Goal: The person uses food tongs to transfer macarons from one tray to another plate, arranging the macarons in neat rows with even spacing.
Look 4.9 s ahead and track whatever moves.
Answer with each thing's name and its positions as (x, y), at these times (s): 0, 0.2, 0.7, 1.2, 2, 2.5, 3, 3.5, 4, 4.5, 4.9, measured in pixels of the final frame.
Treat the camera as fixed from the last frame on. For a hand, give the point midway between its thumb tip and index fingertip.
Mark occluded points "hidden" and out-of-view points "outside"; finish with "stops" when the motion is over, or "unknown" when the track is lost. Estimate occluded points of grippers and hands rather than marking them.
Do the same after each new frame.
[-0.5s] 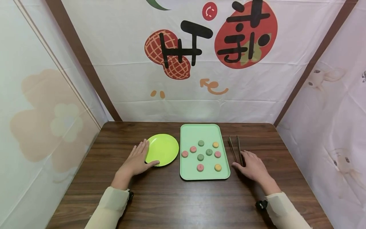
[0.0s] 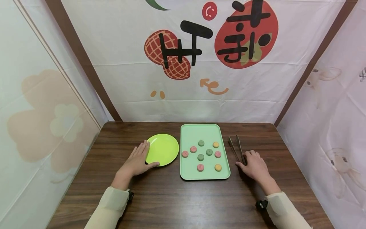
metal food tongs: (238, 150) (238, 150) (237, 150) (239, 149) (238, 146) (230, 145) (222, 146) (217, 146) stops
right hand: (233, 159) (234, 160) (236, 159) (239, 157) (237, 150) (228, 150) (221, 151) (217, 150) (216, 149) stops

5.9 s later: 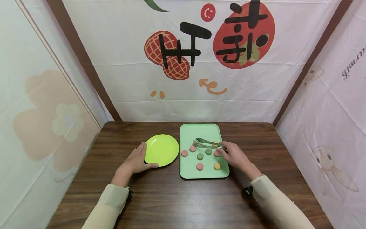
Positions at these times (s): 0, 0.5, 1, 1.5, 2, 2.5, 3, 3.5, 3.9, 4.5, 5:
metal food tongs: (210, 144) (206, 143) (202, 142) (197, 142) (193, 143) (189, 144) (186, 142) (184, 142) (181, 142) (176, 142) (174, 142)
green macaron: (196, 142) (192, 142) (187, 141) (183, 142) (178, 143) (174, 143) (171, 142) (169, 142) (166, 142) (162, 143) (159, 143)
right hand: (210, 147) (205, 147) (201, 146) (197, 145) (192, 146) (188, 146) (185, 147) (183, 144) (180, 144) (175, 145) (173, 145)

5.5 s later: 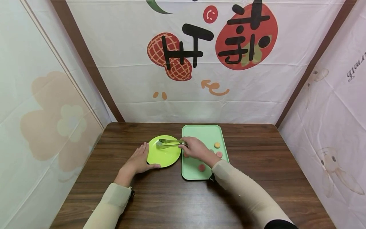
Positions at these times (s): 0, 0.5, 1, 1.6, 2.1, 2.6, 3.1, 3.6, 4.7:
metal food tongs: (173, 142) (171, 143) (170, 143) (171, 142) (178, 139) (187, 137) (194, 140) (202, 143) (208, 150)
right hand: (171, 144) (170, 144) (169, 143) (169, 143) (176, 141) (186, 140) (194, 143) (201, 146) (207, 155)

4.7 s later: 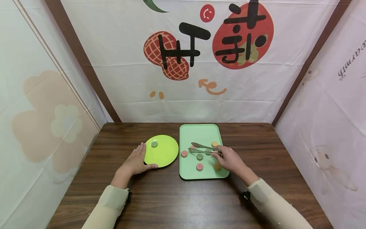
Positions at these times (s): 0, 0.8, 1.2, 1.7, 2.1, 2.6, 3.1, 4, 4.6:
metal food tongs: (205, 149) (206, 150) (206, 150) (206, 150) (205, 149) (204, 149) (201, 148) (194, 145) (189, 145)
pink macaron: (192, 149) (192, 149) (192, 149) (192, 148) (191, 147) (190, 147) (187, 146) (179, 144) (174, 144)
right hand: (204, 154) (205, 154) (205, 154) (206, 155) (205, 153) (203, 153) (200, 151) (192, 148) (187, 147)

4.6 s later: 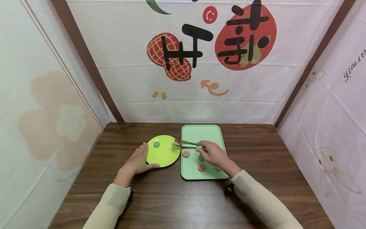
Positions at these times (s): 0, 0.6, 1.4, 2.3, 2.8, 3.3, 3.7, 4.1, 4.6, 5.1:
metal food tongs: (191, 145) (186, 144) (182, 143) (179, 143) (178, 143) (178, 143) (178, 143) (178, 143) (182, 143) (186, 142)
pink macaron: (176, 144) (171, 142) (168, 142) (165, 142) stops
right hand: (188, 148) (184, 146) (180, 145) (176, 145) (176, 145) (175, 145) (175, 145) (176, 146) (180, 145) (185, 145)

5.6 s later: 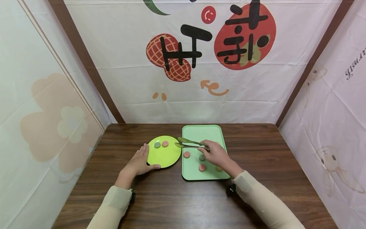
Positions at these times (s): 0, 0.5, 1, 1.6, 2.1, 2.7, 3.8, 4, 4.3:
metal food tongs: (192, 144) (198, 147) (200, 150) (202, 152) stops
right hand: (191, 147) (196, 149) (199, 153) (202, 156) stops

